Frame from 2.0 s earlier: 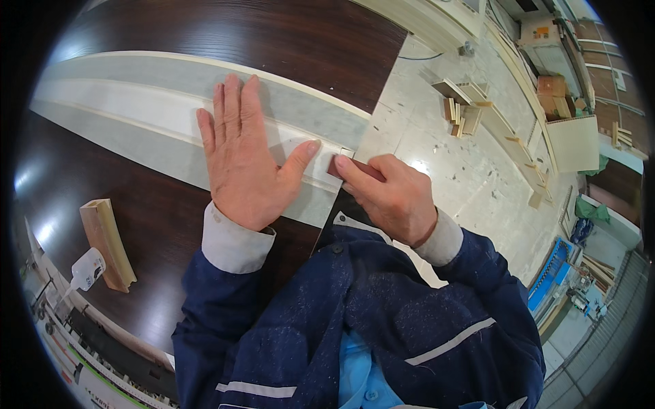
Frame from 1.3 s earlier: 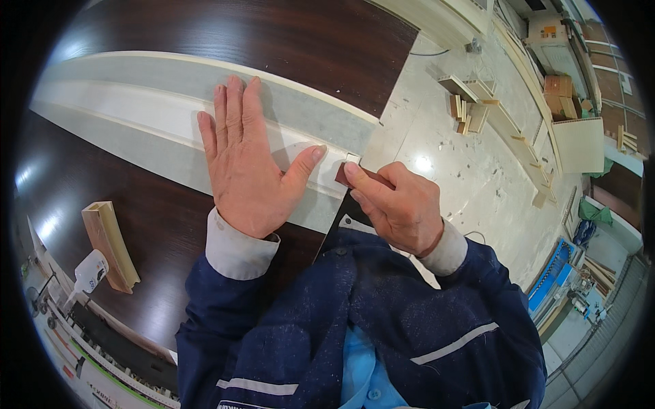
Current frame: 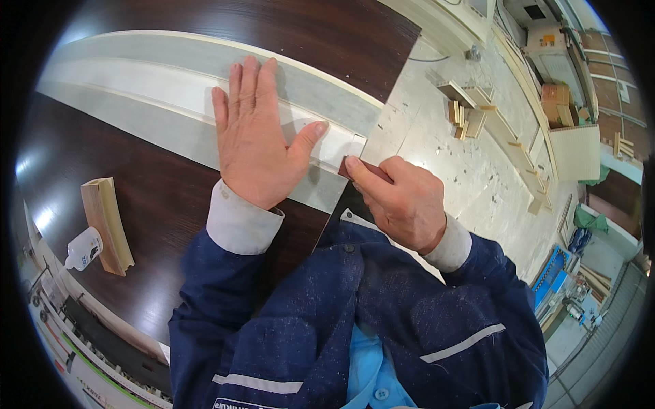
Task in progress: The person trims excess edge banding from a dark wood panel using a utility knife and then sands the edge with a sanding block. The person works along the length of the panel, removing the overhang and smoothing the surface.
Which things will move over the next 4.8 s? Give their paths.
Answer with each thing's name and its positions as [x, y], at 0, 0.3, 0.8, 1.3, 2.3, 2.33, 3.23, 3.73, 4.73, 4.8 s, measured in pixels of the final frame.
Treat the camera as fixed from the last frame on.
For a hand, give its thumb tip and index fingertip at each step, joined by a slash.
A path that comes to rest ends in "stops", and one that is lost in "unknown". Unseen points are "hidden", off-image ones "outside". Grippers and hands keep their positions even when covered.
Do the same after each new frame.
folded reddish-brown sandpaper: [363, 171] [363, 166] [351, 160] [351, 162] [348, 160] [345, 151] [347, 154] [345, 147] [338, 151] [338, 150]
right hand: [359, 180]/[344, 159] [356, 177]/[344, 152] [357, 173]/[350, 149] [355, 173]/[349, 149] [354, 172]/[350, 146] [354, 171]/[350, 146] [355, 174]/[353, 150] [359, 171]/[354, 148] [357, 174]/[349, 152] [357, 175]/[349, 152]

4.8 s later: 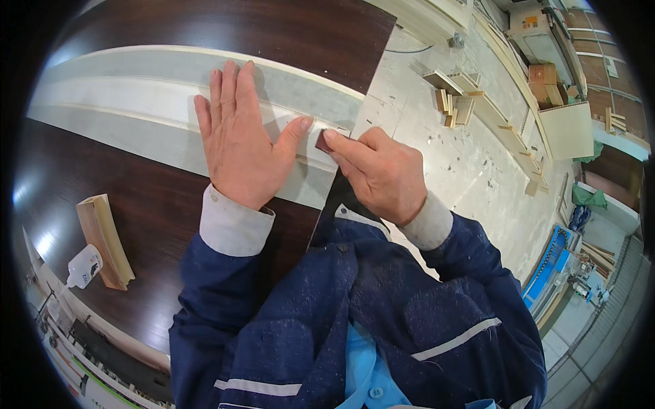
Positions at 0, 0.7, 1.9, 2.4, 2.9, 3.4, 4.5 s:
folded reddish-brown sandpaper: [324, 141] [329, 154] [334, 145] [341, 149] [341, 149] [341, 148] [325, 158]
right hand: [345, 164]/[335, 142] [344, 165]/[331, 144] [343, 161]/[333, 142] [352, 164]/[340, 140] [350, 164]/[337, 141] [345, 162]/[335, 140] [338, 181]/[332, 152]

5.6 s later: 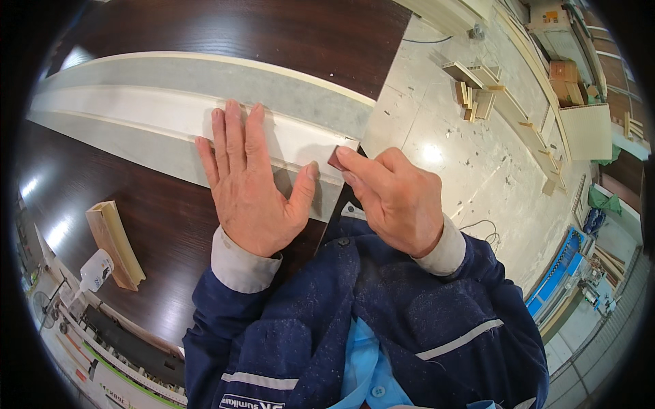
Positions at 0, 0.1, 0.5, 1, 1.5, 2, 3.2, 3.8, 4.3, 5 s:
folded reddish-brown sandpaper: [338, 160] [344, 166] [338, 159] [345, 160] [348, 167] [306, 146] [393, 170] [401, 157] [408, 166] [401, 169]
left hand: [306, 167]/[253, 106] [306, 165]/[255, 106] [294, 159]/[252, 106] [269, 152]/[246, 103] [198, 170]/[170, 124] [199, 169]/[174, 121] [345, 195]/[306, 125] [338, 167]/[300, 92] [274, 126]/[237, 77] [330, 163]/[302, 97]
right hand: [355, 183]/[346, 157] [355, 183]/[347, 155] [360, 185]/[348, 157] [359, 185]/[334, 164] [339, 174]/[309, 156] [323, 167]/[295, 150] [403, 176]/[385, 167] [393, 161]/[385, 148] [403, 173]/[387, 164] [400, 177]/[380, 165]

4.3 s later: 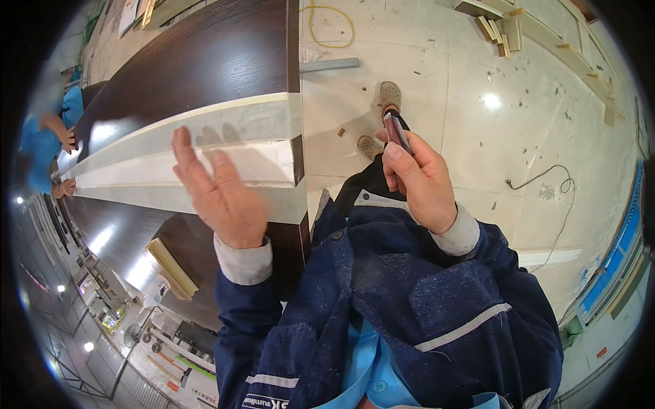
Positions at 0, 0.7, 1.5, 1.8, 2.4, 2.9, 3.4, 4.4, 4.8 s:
folded reddish-brown sandpaper: [396, 134] [394, 139] [382, 157] [373, 145] [375, 119] [379, 140] [313, 143] [249, 155] [257, 156]
left hand: [225, 154]/[186, 128] [299, 162]/[237, 118] [307, 164]/[226, 121] [311, 151]/[240, 99] [311, 157]/[241, 105] [259, 136]/[196, 118] [221, 155]/[172, 155] [204, 153]/[165, 157] [170, 184]/[151, 186]
right hand: [387, 145]/[375, 139] [388, 150]/[374, 140] [374, 155]/[364, 131] [365, 148]/[358, 125] [369, 125]/[361, 103] [379, 153]/[366, 111] [339, 160]/[311, 138] [274, 161]/[257, 155] [283, 159]/[258, 157]

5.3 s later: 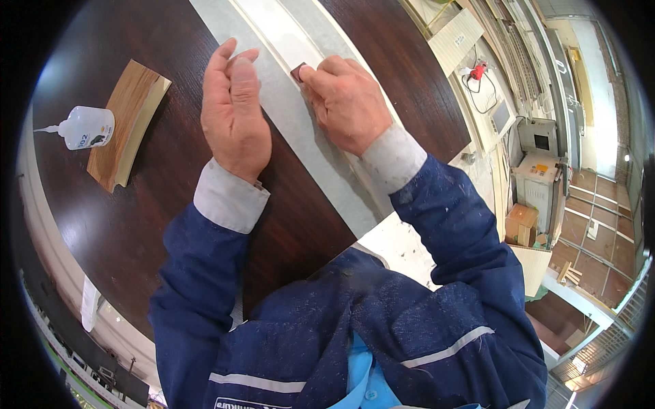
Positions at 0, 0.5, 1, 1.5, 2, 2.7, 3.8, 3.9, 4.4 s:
folded reddish-brown sandpaper: [300, 74] [285, 59] [279, 49] [304, 83] [320, 100] [330, 98] [328, 104] [301, 69] [309, 86]
left hand: [242, 66]/[236, 43] [214, 67]/[226, 38] [205, 73]/[224, 41] [195, 73]/[219, 40] [194, 74]/[218, 37] [206, 71]/[224, 37] [214, 73]/[233, 40] [203, 73]/[229, 40] [196, 73]/[220, 38]
right hand: [313, 91]/[308, 82] [298, 78]/[289, 66] [296, 67]/[290, 59] [322, 107]/[313, 90] [330, 120]/[321, 102] [341, 120]/[337, 107] [334, 124]/[326, 109] [320, 96]/[316, 86] [323, 106]/[316, 93]

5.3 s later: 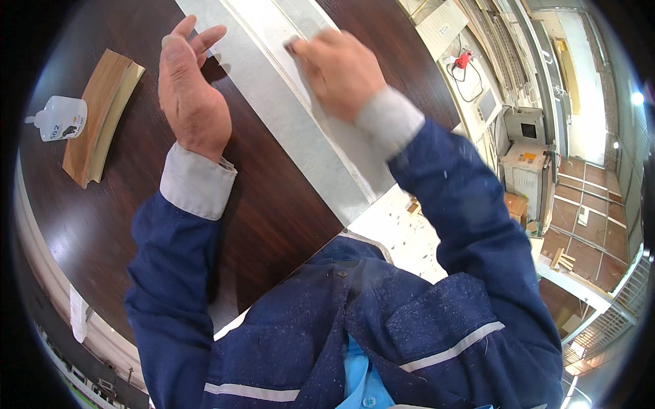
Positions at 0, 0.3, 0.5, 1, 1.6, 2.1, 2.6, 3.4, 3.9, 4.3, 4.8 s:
folded reddish-brown sandpaper: [292, 46] [290, 55] [317, 99] [252, 67] [171, 39] stops
left hand: [167, 48]/[196, 17] [167, 45]/[201, 17] [163, 51]/[194, 17] [153, 55]/[181, 38] [301, 133]/[277, 68] [367, 245]/[373, 179] [369, 257]/[362, 228] [166, 250]/[147, 242] [294, 235]/[290, 220] [310, 242]/[311, 222] [413, 259]/[409, 256]
right hand: [312, 72]/[303, 64] [299, 70]/[290, 61] [325, 113]/[314, 97] outside [428, 216]/[412, 229] [353, 273]/[356, 275] [378, 255]/[380, 257] [352, 235]/[353, 231] [353, 238]/[352, 231] [425, 267]/[428, 260] [413, 293]/[403, 270]

